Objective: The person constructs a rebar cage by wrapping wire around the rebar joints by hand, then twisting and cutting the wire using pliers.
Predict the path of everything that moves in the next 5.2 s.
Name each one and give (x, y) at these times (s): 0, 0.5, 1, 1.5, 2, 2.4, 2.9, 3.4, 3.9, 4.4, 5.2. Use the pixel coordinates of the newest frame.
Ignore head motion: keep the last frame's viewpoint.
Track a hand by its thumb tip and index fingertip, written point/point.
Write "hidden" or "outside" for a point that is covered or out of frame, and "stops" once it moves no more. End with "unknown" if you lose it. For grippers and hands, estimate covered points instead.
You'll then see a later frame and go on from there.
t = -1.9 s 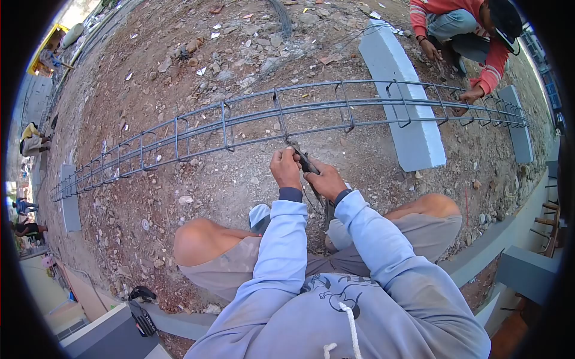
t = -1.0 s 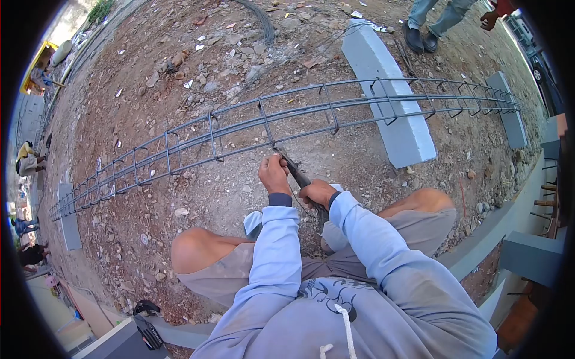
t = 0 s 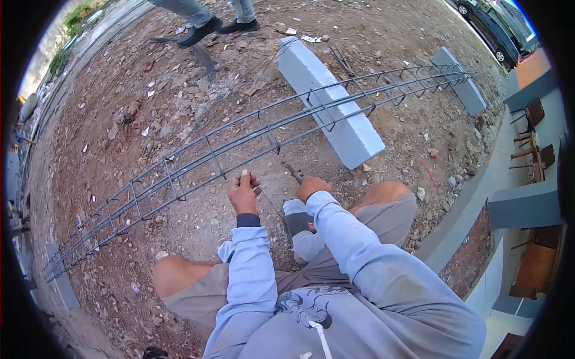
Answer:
dark metal pliers: (296, 177) (313, 166) stops
thin piece of tie wire: (264, 195) (279, 172) (282, 149) (279, 145) (280, 147) (278, 147) (282, 148) (278, 152) (275, 149) stops
left hand: (245, 171)/(249, 174) (273, 160)/(276, 163) (277, 144)/(273, 139) (277, 148)/(274, 135) (278, 147)/(277, 140) (273, 141)/(275, 142) (282, 142)/(277, 147) (276, 158)/(270, 148) (275, 153)/(268, 149) (273, 146)/(271, 142) (271, 142)/(269, 140)
right hand: (303, 190)/(310, 183) (285, 175)/(282, 171) (287, 155)/(282, 149) (283, 146)/(280, 143) (279, 152)/(280, 152) (279, 151)/(282, 150) (281, 151)/(283, 150) (281, 152)/(283, 151) (278, 147)/(287, 152) (277, 146)/(279, 155) (279, 149)/(283, 154)

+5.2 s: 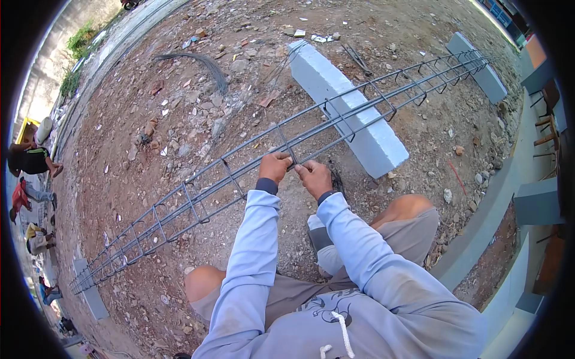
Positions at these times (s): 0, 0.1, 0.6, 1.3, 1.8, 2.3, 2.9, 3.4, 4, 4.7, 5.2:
dark metal pliers: (336, 178) (336, 178) (336, 178) (336, 178) (336, 178) (336, 178) (333, 182) (331, 186) (333, 180) (323, 188) (314, 178)
thin piece of tie wire: (294, 165) (295, 165) (297, 164) (298, 166) (298, 182) (298, 177) (299, 163) (295, 171) (302, 184) (316, 197) (322, 191)
left hand: (290, 160)/(288, 157) (288, 161)/(285, 157) (289, 158)/(286, 157) (292, 172)/(294, 167) (296, 185)/(299, 170) (289, 163)/(285, 166) (295, 164)/(291, 167) (293, 165)/(287, 163) (295, 185)/(300, 179) (300, 183)/(300, 174) (313, 180)/(311, 172)
right hand: (298, 167)/(302, 172) (298, 167)/(303, 172) (298, 166)/(304, 172) (299, 163)/(304, 171) (300, 186)/(301, 184) (302, 189)/(304, 189) (305, 158)/(308, 158) (332, 178)/(336, 181) (333, 191)/(340, 189) (331, 199)/(330, 196) (326, 197)/(326, 194)

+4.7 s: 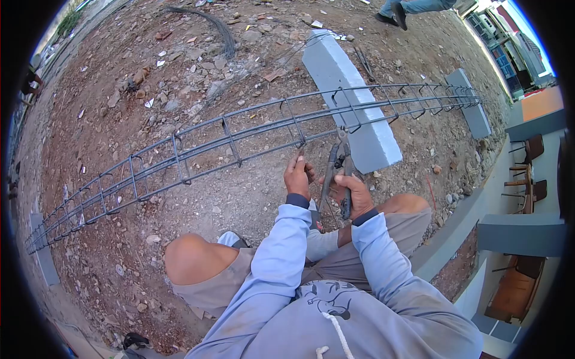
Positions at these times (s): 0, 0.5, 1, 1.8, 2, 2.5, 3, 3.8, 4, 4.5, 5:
dark metal pliers: (340, 164) (342, 150) (331, 159) (329, 157) (329, 156) (329, 158) (328, 157) (325, 170) (330, 169) (339, 165) (337, 161)
thin piece of tie wire: (314, 177) (320, 172) (322, 175) (323, 175) (323, 176) (324, 177) (325, 176) (311, 170) (313, 161) (314, 152) (311, 149)
left hand: (300, 159)/(301, 151) (314, 159)/(313, 152) (312, 157)/(311, 148) (310, 157)/(309, 149) (309, 157)/(309, 149) (308, 157)/(309, 150) (308, 155)/(310, 149) (295, 148)/(310, 152) (310, 146)/(329, 149) (321, 141)/(330, 147) (319, 142)/(330, 148)
right hand: (340, 178)/(338, 175) (342, 172)/(340, 171) (347, 188)/(347, 173) (344, 183)/(347, 166) (344, 184)/(348, 168) (346, 180)/(348, 169) (347, 177)/(350, 168) (327, 187)/(328, 183) (334, 176)/(331, 181) (346, 193)/(355, 168) (357, 179)/(360, 173)

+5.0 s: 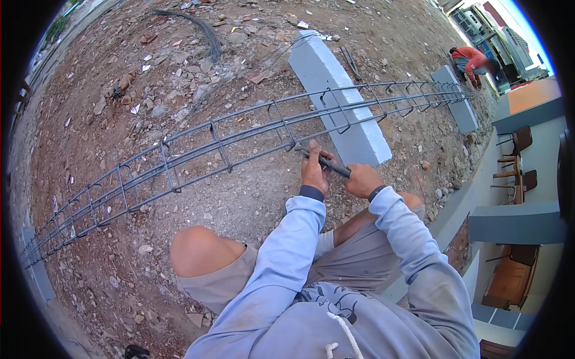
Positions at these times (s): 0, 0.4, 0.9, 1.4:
left hand: (310, 144)/(320, 149) (313, 147)/(327, 146) (315, 145)/(325, 153) (315, 155)/(325, 157)
right hand: (349, 180)/(351, 173) (341, 190)/(351, 186) (341, 184)/(347, 173) (330, 194)/(338, 192)

